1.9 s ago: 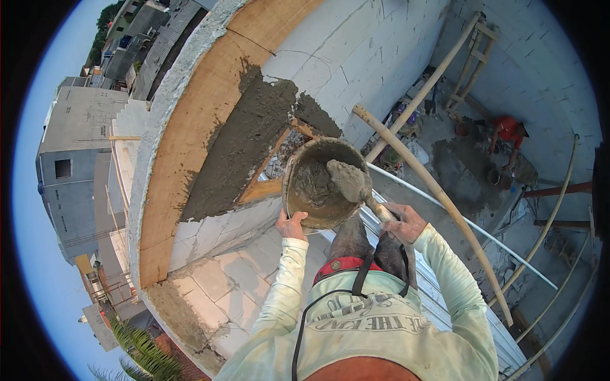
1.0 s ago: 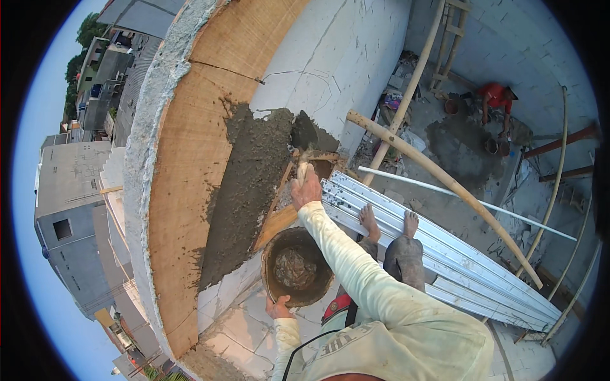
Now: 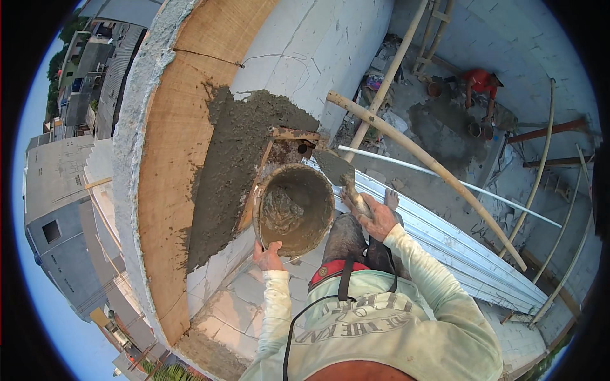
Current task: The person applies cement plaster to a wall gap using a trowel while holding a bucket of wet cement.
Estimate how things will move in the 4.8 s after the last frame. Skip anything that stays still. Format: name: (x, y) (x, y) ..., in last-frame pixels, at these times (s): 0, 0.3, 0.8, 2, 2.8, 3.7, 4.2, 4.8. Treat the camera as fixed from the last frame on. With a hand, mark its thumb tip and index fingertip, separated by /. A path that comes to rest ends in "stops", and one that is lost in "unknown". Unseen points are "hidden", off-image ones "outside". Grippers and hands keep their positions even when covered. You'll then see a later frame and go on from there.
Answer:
cement-coated bucket: (294, 210) (318, 209) (367, 198) (395, 187) (398, 182) (390, 186) (390, 186) (386, 195)
wooden-handled trowel: (345, 181) (364, 208) (386, 192) (410, 186) (408, 194) (399, 186) (418, 165) (404, 164)
left hand: (277, 242)/(267, 229) (304, 233)/(293, 219) (348, 219)/(335, 199) (357, 223)/(347, 197) (359, 221)/(345, 190) (355, 227)/(334, 195) (359, 226)/(336, 192) (358, 228)/(349, 198)
right hand: (359, 216)/(361, 191) (383, 241)/(381, 216) (397, 212)/(396, 189) (433, 216)/(428, 191) (436, 216)/(429, 193) (427, 210)/(421, 185) (443, 193)/(439, 165) (424, 178)/(429, 161)

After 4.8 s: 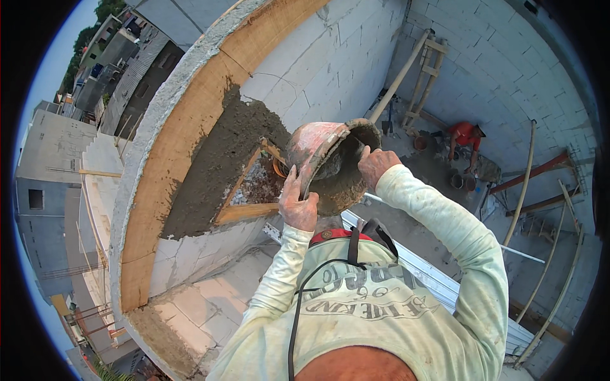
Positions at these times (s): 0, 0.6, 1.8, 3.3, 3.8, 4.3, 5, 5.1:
cement-coated bucket: (333, 166) (331, 171) (294, 196) (279, 210) (289, 201) (291, 203) (301, 211) (304, 211)
wooden-handled trowel: (353, 152) (350, 183) (324, 195) (338, 173) (333, 170) (331, 169) (336, 163) (295, 155)
left hand: (310, 193)/(304, 163) (302, 198)/(297, 167) (274, 219)/(266, 206) (272, 225)/(263, 220) (284, 215)/(278, 213) (288, 217)/(277, 215) (296, 225)/(288, 218) (290, 225)/(282, 218)
right hand: (369, 164)/(373, 152) (362, 193)/(355, 178) (343, 220)/(340, 207) (335, 191)/(338, 185) (329, 184)/(332, 179) (327, 184)/(330, 179) (322, 172)/(332, 170) (286, 174)/(296, 167)

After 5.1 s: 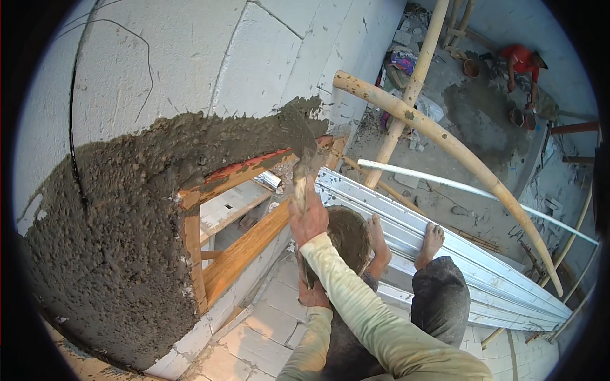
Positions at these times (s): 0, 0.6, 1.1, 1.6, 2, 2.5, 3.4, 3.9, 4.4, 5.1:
cement-coated bucket: (341, 244) (365, 236) (362, 229) (351, 229) (300, 269) (285, 317) (328, 286) (339, 286) (353, 293) (361, 284)
wooden-handled trowel: (301, 152) (411, 233) (381, 228) (358, 255) (456, 196) (273, 211) (344, 301) (358, 288) (366, 274) (387, 263)
left hand: (320, 279)/(306, 265) (348, 267)/(334, 250) (342, 272)/(334, 244) (318, 274)/(302, 249) (278, 300)/(262, 292) (272, 336)/(266, 339) (289, 318)/(277, 318) (287, 324)/(278, 324) (294, 331)/(282, 333) (304, 323)/(293, 328)
right hand: (292, 199)/(311, 176) (427, 266)/(428, 241) (395, 243)/(391, 224) (396, 280)/(383, 256) (447, 246)/(450, 222) (263, 275)/(288, 240) (384, 315)/(372, 289) (401, 321)/(386, 291) (409, 309)/(399, 275) (421, 304)/(413, 272)

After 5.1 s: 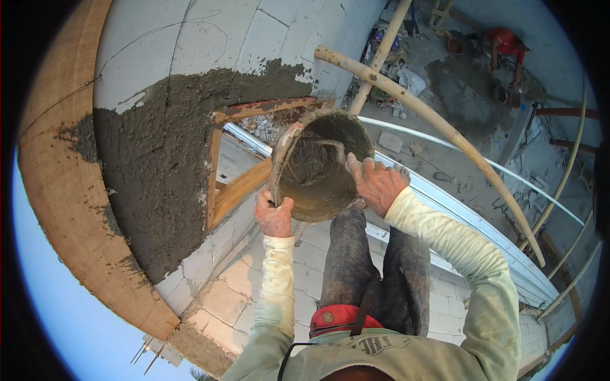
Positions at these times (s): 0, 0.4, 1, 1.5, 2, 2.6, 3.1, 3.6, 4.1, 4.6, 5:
cement-coated bucket: (321, 166) (323, 162) (320, 162) (290, 175) (270, 229) (281, 218) (355, 170) (414, 159) (443, 119) (457, 87) (445, 86)
wooden-handled trowel: (335, 150) (348, 150) (336, 174) (328, 169) (390, 113) (378, 154) (400, 191) (424, 173) (451, 134) (466, 99) (460, 99)
left hand: (286, 196)/(278, 198) (293, 193)/(284, 192) (291, 196)/(284, 193) (269, 205)/(260, 202) (257, 253)/(251, 251) (264, 243)/(259, 239) (333, 195)/(324, 190) (384, 173)/(380, 166) (421, 123)/(417, 118) (448, 79)/(446, 77) (448, 75)/(446, 72)
right hand: (365, 184)/(353, 156) (372, 181)/(366, 156) (360, 193)/(349, 177) (363, 204)/(353, 179) (369, 149)/(390, 135) (363, 191)/(381, 173) (401, 227)/(407, 204) (437, 229)/(436, 224) (423, 215)/(424, 216) (434, 189)/(444, 192) (432, 186)/(443, 193)

